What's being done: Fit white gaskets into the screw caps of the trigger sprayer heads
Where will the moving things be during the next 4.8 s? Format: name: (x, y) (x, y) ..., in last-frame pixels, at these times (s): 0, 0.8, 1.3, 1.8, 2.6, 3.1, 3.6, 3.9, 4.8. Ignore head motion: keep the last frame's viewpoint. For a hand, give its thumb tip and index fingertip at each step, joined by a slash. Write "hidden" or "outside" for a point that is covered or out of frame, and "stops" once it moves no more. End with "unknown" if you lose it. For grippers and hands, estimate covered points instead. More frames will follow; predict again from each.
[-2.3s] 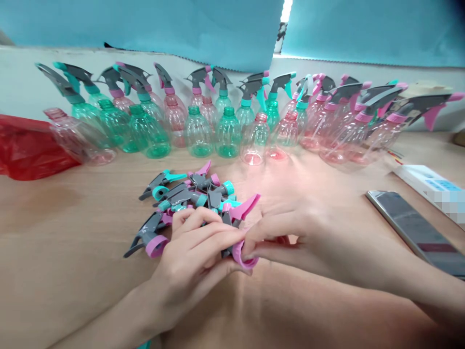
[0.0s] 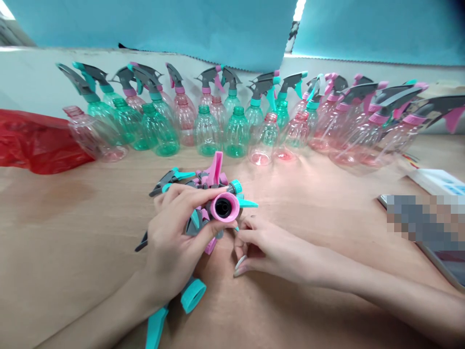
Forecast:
pink and grey trigger sprayer head: (220, 202) (231, 216) (243, 233) (244, 236) (240, 229) (237, 226) (233, 210) (209, 181) (209, 163)
white ring gasket: (240, 262) (273, 198) (254, 243) (252, 245) (249, 237) (231, 212) (217, 192) (211, 183) (211, 165)
teal and grey trigger sprayer head: (174, 299) (174, 299) (174, 299) (174, 299) (174, 299) (174, 299) (174, 299) (174, 299) (161, 309)
left hand: (224, 214)/(226, 196) (236, 226)/(242, 208) (251, 249)/(256, 230) (247, 251)/(254, 231) (248, 246)/(251, 221) (248, 245)/(255, 220) (243, 250)/(265, 218) (210, 204)/(228, 173) (159, 313)/(169, 273)
right hand: (236, 270)/(242, 264) (266, 213)/(280, 245) (257, 251)/(287, 271) (272, 239)/(260, 249) (265, 239)/(258, 244) (260, 242)/(251, 238) (252, 252)/(239, 249) (263, 236)/(239, 219) (238, 189)/(236, 186)

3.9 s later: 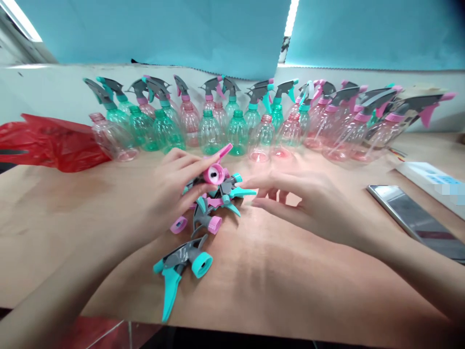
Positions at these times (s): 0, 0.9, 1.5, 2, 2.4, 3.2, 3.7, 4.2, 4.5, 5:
pink and grey trigger sprayer head: (213, 174) (212, 159) stops
white ring gasket: (215, 174) (214, 160) stops
teal and grey trigger sprayer head: (182, 262) (177, 267) (230, 256) (268, 231) (276, 226) (285, 227) (280, 225) (276, 216) stops
white ring gasket: (203, 265) (198, 272) (249, 244) (282, 227) (284, 214) hidden hidden hidden hidden (284, 213)
left hand: (215, 183)/(229, 159) (174, 275)/(181, 245) (232, 267)/(244, 248) (274, 236)/(281, 224) (282, 225)/(283, 209) (286, 225)/(301, 217) (281, 222)/(294, 212) (281, 214)/(287, 205) (281, 210)/(281, 203) (279, 212)/(282, 202)
right hand: (257, 204)/(239, 192) (239, 179)/(236, 178) (214, 201)/(216, 192) (289, 203)/(282, 200) (292, 215)/(298, 218) (298, 233)/(315, 222) (287, 226)/(293, 210) (277, 210)/(274, 202) (276, 206)/(269, 198) (286, 218)/(271, 196)

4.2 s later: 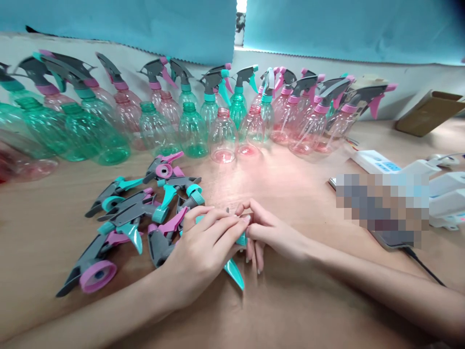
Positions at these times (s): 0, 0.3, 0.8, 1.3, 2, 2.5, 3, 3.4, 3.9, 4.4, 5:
teal and grey trigger sprayer head: (234, 247) (233, 244) (232, 243) (240, 257) (240, 257) (240, 256) (240, 256) (232, 246) (232, 245) (240, 255) (241, 256)
white ring gasket: hidden hidden (247, 235) (250, 231) (254, 224) (251, 239) (256, 225) (246, 262) (250, 269) (249, 220) (243, 243)
left hand: (241, 239)/(249, 226) (241, 233)/(243, 223) (241, 234)/(244, 221) (243, 253)/(253, 234) (247, 259)/(246, 235) (246, 257)/(246, 232) (249, 256)/(247, 235) (237, 243)/(233, 224) (235, 241)/(231, 223) (245, 253)/(241, 231) (249, 259)/(245, 234)
right hand: (239, 231)/(236, 220) (238, 226)/(231, 216) (251, 238)/(233, 214) (251, 233)/(245, 211) (257, 230)/(263, 222) (254, 236)/(253, 234) (256, 228)/(260, 226) (262, 269)/(257, 243) (249, 276)/(251, 269) (267, 224)/(254, 224) (268, 236)/(257, 232)

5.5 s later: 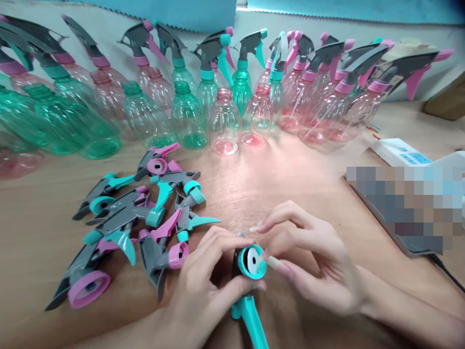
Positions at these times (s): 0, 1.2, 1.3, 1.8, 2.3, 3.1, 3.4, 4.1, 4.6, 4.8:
teal and grey trigger sprayer head: (246, 275) (244, 276) (244, 275) (243, 281) (239, 284) (246, 276) (244, 276) (233, 275) (234, 284) (231, 284)
white ring gasket: (254, 261) (255, 263) (255, 262) (256, 269) (253, 268) (263, 265) (261, 265) (246, 262) (245, 270) (242, 270)
left hand: (260, 279)/(256, 249) (258, 278)/(261, 252) (259, 277)/(261, 251) (254, 277)/(260, 256) (244, 273)/(249, 265) (266, 280)/(277, 265) (264, 281)/(276, 261) (250, 272)/(247, 254) (250, 274)/(251, 260) (252, 277)/(247, 260)
right hand: (275, 266)/(266, 266) (269, 277)/(259, 260) (269, 276)/(257, 260) (267, 280)/(265, 266) (264, 273)/(256, 265) (281, 256)/(264, 267) (282, 255)/(263, 267) (254, 272)/(246, 273) (256, 280)/(246, 274) (255, 285)/(244, 288)

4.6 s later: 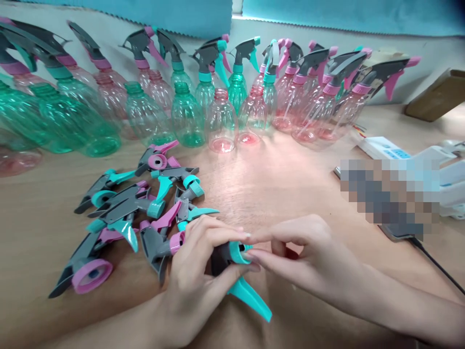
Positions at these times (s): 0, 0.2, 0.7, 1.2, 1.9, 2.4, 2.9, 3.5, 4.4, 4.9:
teal and grey trigger sprayer head: (232, 265) (229, 268) (224, 282) (227, 277) (237, 272) (282, 240) (312, 179) (309, 185) stops
white ring gasket: (242, 250) (240, 247) (242, 253) (239, 249) (245, 246) (290, 213) hidden hidden hidden (297, 177)
teal and grey trigger sprayer head: (187, 210) (187, 210) (187, 210) (187, 210) (187, 210) (187, 210) (187, 210) (190, 210) (232, 261) (225, 259)
white ring gasket: hidden hidden hidden hidden hidden hidden hidden hidden (244, 244) (234, 243)
left hand: (247, 256)/(248, 240) (249, 257)/(244, 240) (248, 263)/(245, 249) (248, 261)/(240, 241) (244, 266)/(234, 233) (235, 244)/(235, 224) (247, 271)/(255, 262) (203, 199)/(190, 199) (236, 255)/(241, 238) (224, 253)/(234, 232)
right hand: (253, 259)/(243, 255) (251, 262)/(242, 267) (255, 265)/(245, 268) (259, 264)/(240, 250) (242, 280)/(236, 238) (287, 231)/(288, 217) (314, 160)/(320, 173) (281, 180)/(297, 172) (257, 247)/(258, 251) (237, 263)/(240, 228)

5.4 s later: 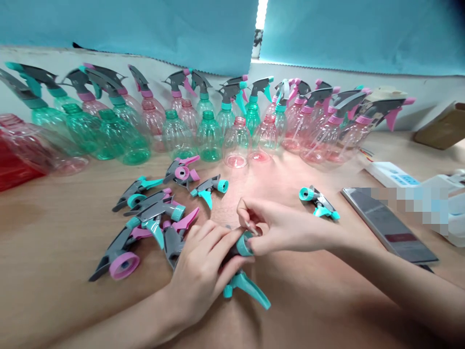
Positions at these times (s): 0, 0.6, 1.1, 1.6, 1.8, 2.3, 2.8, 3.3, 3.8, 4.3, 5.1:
left hand: (244, 253)/(246, 236) (242, 254)/(242, 240) (238, 253)/(240, 242) (241, 257)/(244, 244) (241, 256)/(244, 245) (243, 260)/(246, 249) (243, 257)/(244, 240) (245, 261)/(245, 241) (243, 257)/(248, 240) (246, 260)/(249, 248) (245, 262)/(249, 240)
right hand: (252, 255)/(252, 230) (245, 260)/(254, 231) (253, 262)/(255, 241) (252, 257)/(253, 236) (252, 254)/(252, 238) (267, 259)/(255, 251) (260, 240)/(251, 231) (256, 249)/(253, 254) (253, 252)/(237, 265) (267, 246)/(246, 255) (263, 255)/(258, 261)

